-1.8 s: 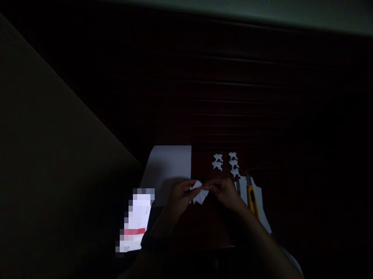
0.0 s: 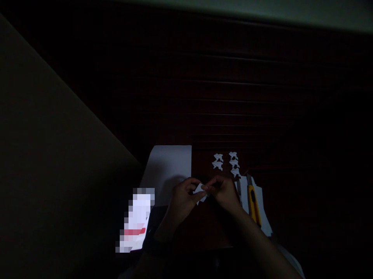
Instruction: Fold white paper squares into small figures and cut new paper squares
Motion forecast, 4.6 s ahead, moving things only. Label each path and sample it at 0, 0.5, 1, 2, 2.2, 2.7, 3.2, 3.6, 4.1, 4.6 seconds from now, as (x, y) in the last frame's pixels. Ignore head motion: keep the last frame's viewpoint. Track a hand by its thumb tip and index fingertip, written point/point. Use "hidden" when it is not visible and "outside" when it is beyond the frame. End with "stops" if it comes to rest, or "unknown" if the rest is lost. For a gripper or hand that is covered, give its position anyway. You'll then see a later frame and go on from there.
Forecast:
left hand: (206, 191)/(203, 185) (205, 192)/(201, 185) (206, 190)/(201, 184) (203, 189)/(202, 190) (202, 188)/(202, 192) (202, 188)/(200, 195) (200, 184)/(199, 183) (200, 183)/(198, 179) (203, 187)/(202, 182) (203, 193)/(202, 184)
right hand: (205, 186)/(207, 188) (205, 185)/(208, 186) (205, 187)/(206, 182) (206, 191)/(208, 181) (205, 193)/(207, 184) (205, 193)/(206, 184) (206, 187)/(209, 178) (204, 189)/(204, 183) (205, 187)/(205, 184) (207, 192)/(206, 188)

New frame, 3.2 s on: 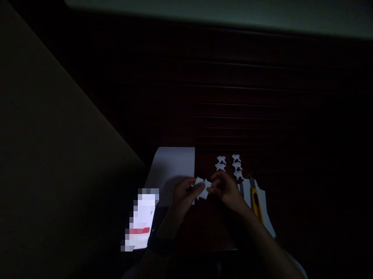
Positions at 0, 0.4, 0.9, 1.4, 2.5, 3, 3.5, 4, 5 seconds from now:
left hand: (204, 185)/(203, 184) (203, 184)/(202, 180) (207, 188)/(205, 183) (207, 193)/(206, 185) (206, 193)/(208, 186) (206, 195)/(208, 187) (205, 193)/(206, 187) (206, 189)/(205, 185) (205, 187)/(203, 184)
right hand: (210, 188)/(212, 179) (208, 190)/(208, 184) (209, 188)/(208, 185) (211, 192)/(209, 189) (209, 191)/(208, 189) (210, 194)/(209, 193) (211, 193)/(208, 193) (209, 187)/(207, 186) (211, 184)/(212, 182)

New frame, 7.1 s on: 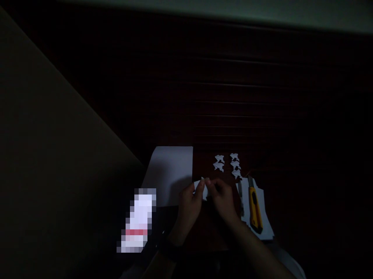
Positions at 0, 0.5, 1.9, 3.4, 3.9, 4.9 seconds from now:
left hand: (204, 183)/(207, 184) (203, 184)/(206, 185) (202, 184)/(204, 187) (203, 186)/(204, 191) (201, 184)/(202, 188) (199, 183)/(203, 184)
right hand: (209, 182)/(207, 188) (208, 182)/(206, 188) (209, 184)/(209, 189) (207, 185)/(207, 178) (207, 185)/(207, 184) (210, 186)/(213, 175)

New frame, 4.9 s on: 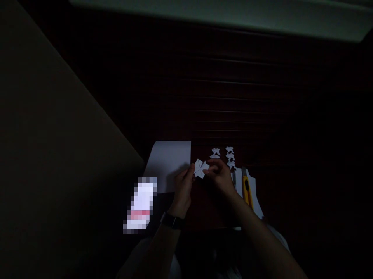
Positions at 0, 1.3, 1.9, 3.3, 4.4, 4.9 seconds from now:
white folded paper figure: (201, 168) (204, 211) (199, 212) (204, 210) (205, 209) (204, 204)
left hand: (196, 167)/(199, 169) (201, 212)/(202, 210) (200, 217)/(202, 207) (203, 222)/(204, 216) (205, 221)/(204, 218) (205, 216)/(202, 209)
right hand: (206, 171)/(209, 162) (210, 216)/(205, 204) (207, 216)/(204, 207) (212, 224)/(208, 217) (210, 220)/(210, 217) (211, 216)/(212, 209)

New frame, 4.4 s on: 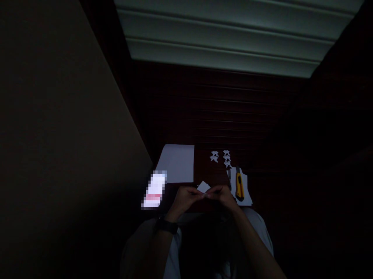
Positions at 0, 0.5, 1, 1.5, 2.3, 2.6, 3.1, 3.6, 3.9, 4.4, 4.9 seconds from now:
left hand: (203, 196)/(203, 196) (204, 192)/(201, 190) (204, 192)/(201, 189) (203, 192)/(200, 180) (204, 190)/(201, 180) (204, 188)/(204, 182) (205, 190)/(202, 180) (203, 188)/(203, 179) (203, 187)/(203, 182) (206, 188)/(207, 192) (203, 185)/(203, 192)
right hand: (207, 195)/(207, 195) (208, 192)/(209, 189) (207, 192)/(211, 190) (206, 193)/(209, 180) (207, 193)/(208, 180) (207, 196)/(208, 181) (207, 195)/(206, 181) (207, 193)/(208, 179) (206, 192)/(208, 180) (207, 190)/(210, 182) (206, 187)/(208, 179)

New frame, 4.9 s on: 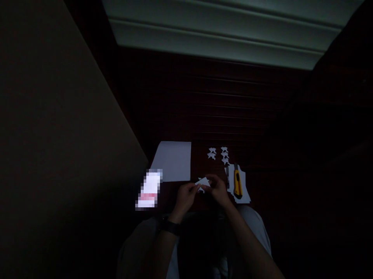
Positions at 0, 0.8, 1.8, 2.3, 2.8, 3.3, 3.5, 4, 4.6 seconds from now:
white folded paper figure: (203, 184) (198, 162) (199, 157) (198, 158) (200, 156) (200, 155) (202, 155) (203, 154) (205, 154)
left hand: (200, 185)/(200, 191) (197, 162)/(197, 169) (199, 157)/(199, 165) (198, 157)/(200, 162) (201, 156)/(201, 164) (201, 157)/(201, 164) (202, 156)/(203, 164) stops
right hand: (204, 186)/(206, 177) (200, 169)/(201, 158) (203, 159)/(202, 158) (203, 159)/(203, 159) (205, 159)/(206, 158) (206, 159)/(209, 157) (206, 157)/(211, 157) (206, 157)/(212, 156) (208, 158)/(212, 152)

